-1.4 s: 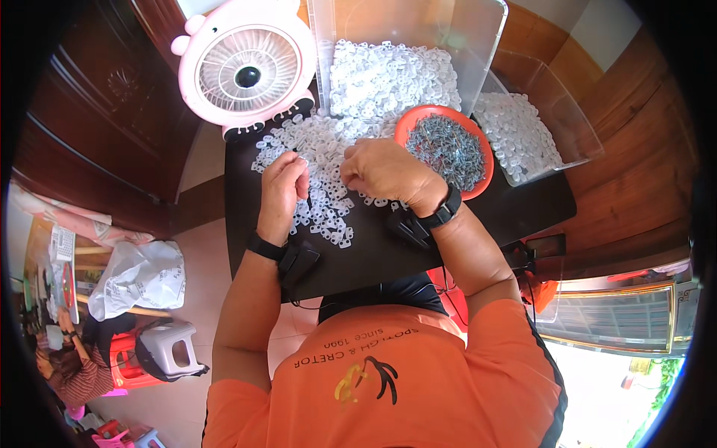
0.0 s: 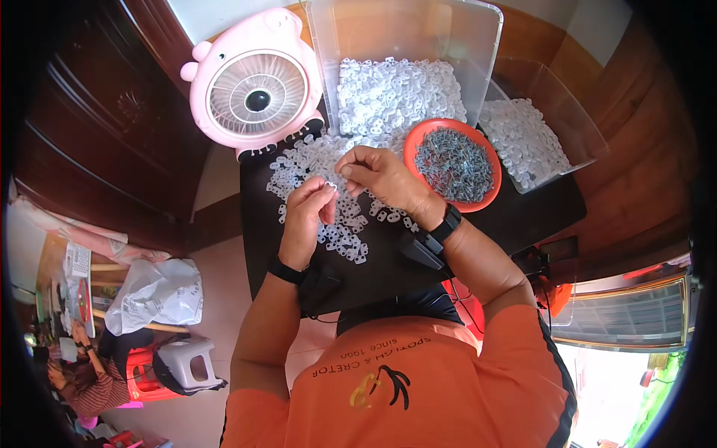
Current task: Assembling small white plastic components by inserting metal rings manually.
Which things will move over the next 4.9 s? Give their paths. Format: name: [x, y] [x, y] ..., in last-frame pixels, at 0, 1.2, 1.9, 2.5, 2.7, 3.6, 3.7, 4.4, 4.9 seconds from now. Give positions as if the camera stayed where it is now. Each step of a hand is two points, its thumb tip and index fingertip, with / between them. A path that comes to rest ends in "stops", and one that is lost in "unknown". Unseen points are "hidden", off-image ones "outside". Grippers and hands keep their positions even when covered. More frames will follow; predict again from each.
small white plastic base piece: [332, 186] [316, 179] [315, 179] [315, 179] [316, 179] [326, 183] [320, 182] [329, 185] [329, 185]
left hand: [328, 186]/[333, 201] [312, 180]/[318, 195] [312, 180]/[317, 195] [312, 180]/[317, 195] [315, 182]/[319, 196] [323, 185]/[330, 196] [316, 182]/[326, 191] [323, 187]/[330, 200] [325, 187]/[329, 201]
right hand: [342, 170]/[337, 171] [345, 172]/[340, 171] [372, 211]/[370, 207] [361, 214]/[363, 208] [360, 206]/[361, 200] [343, 197]/[340, 190] [339, 197]/[333, 190] [345, 179]/[350, 185] [341, 179]/[338, 180]

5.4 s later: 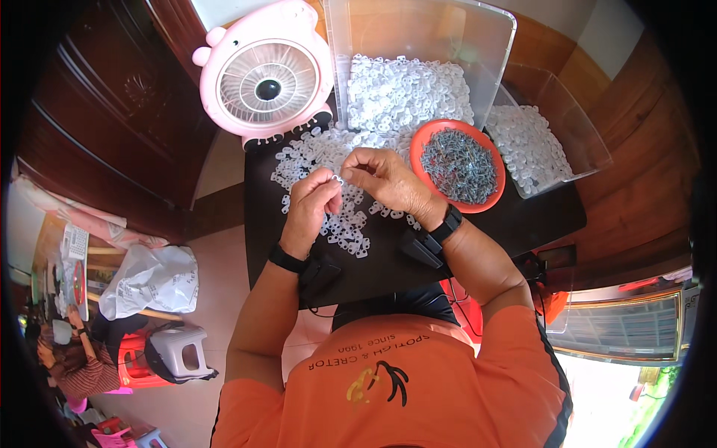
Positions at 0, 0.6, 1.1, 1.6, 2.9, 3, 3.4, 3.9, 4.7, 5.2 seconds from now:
small white plastic base piece: [338, 179] [338, 180] [261, 159] [298, 158] hidden hidden hidden [276, 156] [286, 154] [315, 162]
left hand: [335, 181]/[334, 195] [340, 185]/[335, 202] [259, 164]/[264, 163] [299, 164]/[301, 154] [312, 154]/[316, 157] [314, 154]/[318, 157] [317, 157]/[324, 158] [279, 157]/[284, 162] [287, 157]/[293, 162] [306, 165]/[317, 172]
right hand: [347, 176]/[348, 178] [347, 180]/[350, 179] [338, 219]/[320, 201] [345, 226]/[332, 216] [329, 148]/[323, 144] [332, 149]/[325, 146] [355, 159]/[347, 160] [331, 133]/[327, 132] [335, 141]/[330, 142] [345, 161]/[335, 151]

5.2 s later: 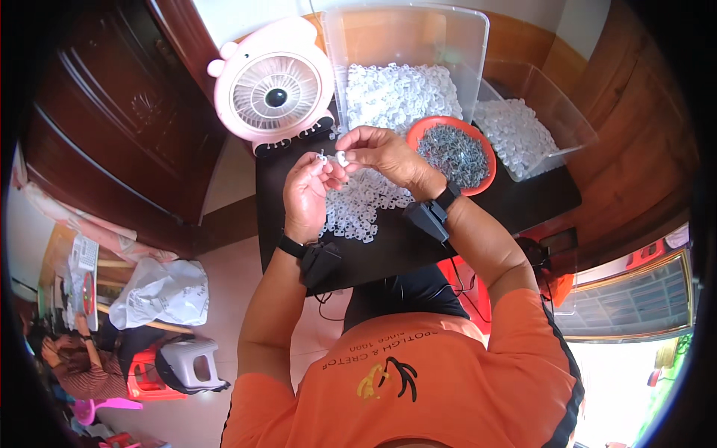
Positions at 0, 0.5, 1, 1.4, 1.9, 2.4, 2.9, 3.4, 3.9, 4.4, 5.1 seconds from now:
small white plastic base piece: [322, 158] [328, 154] [330, 159] [333, 159] [335, 162] stops
left hand: [314, 160]/[324, 167] [323, 156]/[332, 162] [323, 161]/[331, 168] [331, 162]/[341, 170] [332, 163]/[337, 174] [336, 165]/[338, 178] stops
right hand: [348, 157]/[339, 148] [347, 164]/[336, 153] [342, 172]/[339, 167] [347, 158]/[346, 152] [351, 153]/[346, 150] [349, 156]/[343, 150] [348, 160]/[342, 152] [345, 164]/[338, 159] unknown

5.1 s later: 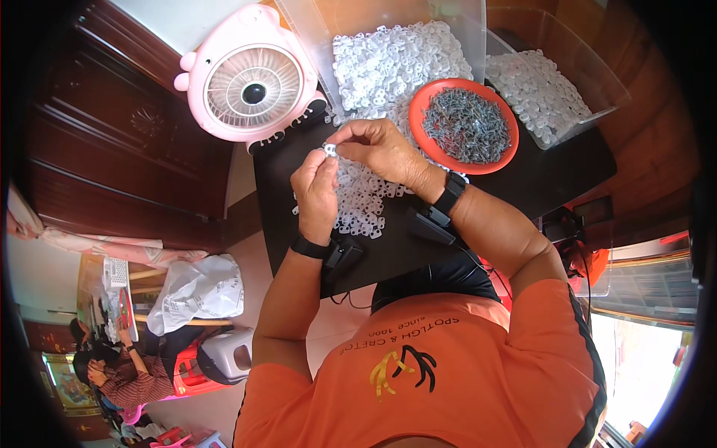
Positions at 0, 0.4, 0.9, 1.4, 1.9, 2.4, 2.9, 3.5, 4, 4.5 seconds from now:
small white plastic base piece: [330, 152] [327, 153] [326, 152] [327, 152] [325, 153] [331, 160] [328, 158] [325, 156] [327, 156] [335, 124]
small white plastic cover piece: [330, 149] [328, 149] [327, 150] [328, 150] [325, 152] [331, 159] [328, 157] [325, 155] [328, 155] [335, 123]
left hand: [332, 158]/[334, 174] [329, 159]/[335, 170] [326, 159]/[336, 167] [328, 157]/[337, 163] [324, 156]/[335, 163] [319, 152]/[336, 159] [326, 157]/[340, 160] [316, 150]/[326, 163] [317, 151]/[331, 161] [316, 153]/[325, 169]
right hand: [339, 152]/[330, 147] [334, 154]/[322, 147] [334, 152]/[323, 148] [336, 150]/[325, 147] [334, 156]/[323, 151] [333, 171]/[324, 153] [339, 172]/[332, 157] [329, 176]/[325, 148] [332, 170]/[327, 155] [340, 137]/[345, 113]

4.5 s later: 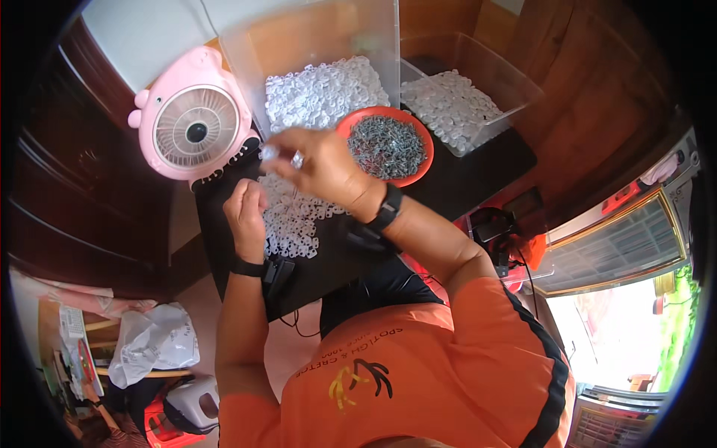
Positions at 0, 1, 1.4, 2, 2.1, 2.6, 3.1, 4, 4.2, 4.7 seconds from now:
left hand: [253, 183]/[261, 197] [262, 176]/[268, 189] [262, 178]/[267, 191] [276, 182]/[289, 194] [276, 184]/[290, 192] [274, 187]/[287, 194] [277, 188]/[288, 193] [267, 187]/[273, 199] stops
right hand: [273, 164]/[277, 143] [308, 200]/[305, 197] [304, 222]/[300, 219] [288, 180]/[282, 177] [287, 182]/[281, 179] [286, 187]/[282, 181] [290, 191]/[276, 183] [317, 186]/[317, 182] stops

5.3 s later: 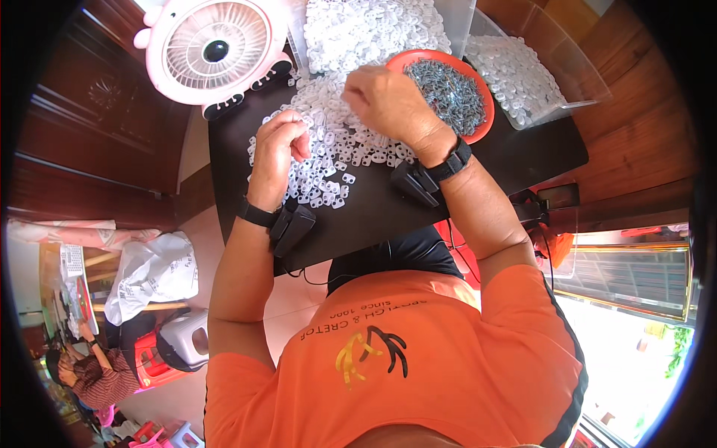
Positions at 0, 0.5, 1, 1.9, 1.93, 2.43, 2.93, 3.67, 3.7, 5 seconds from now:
small white plastic base piece: [305, 123] hidden hidden [306, 120] [305, 121] [307, 121] [316, 125] [318, 126] [318, 125] [286, 114]
right hand: [354, 92]/[358, 92] [423, 75]/[422, 74] [418, 64]/[425, 66] [411, 78]/[412, 81] [410, 78]/[412, 80] [411, 63]/[417, 64] [329, 101]/[338, 114] [317, 109]/[323, 122] [317, 110]/[323, 122] [333, 138]/[329, 135]

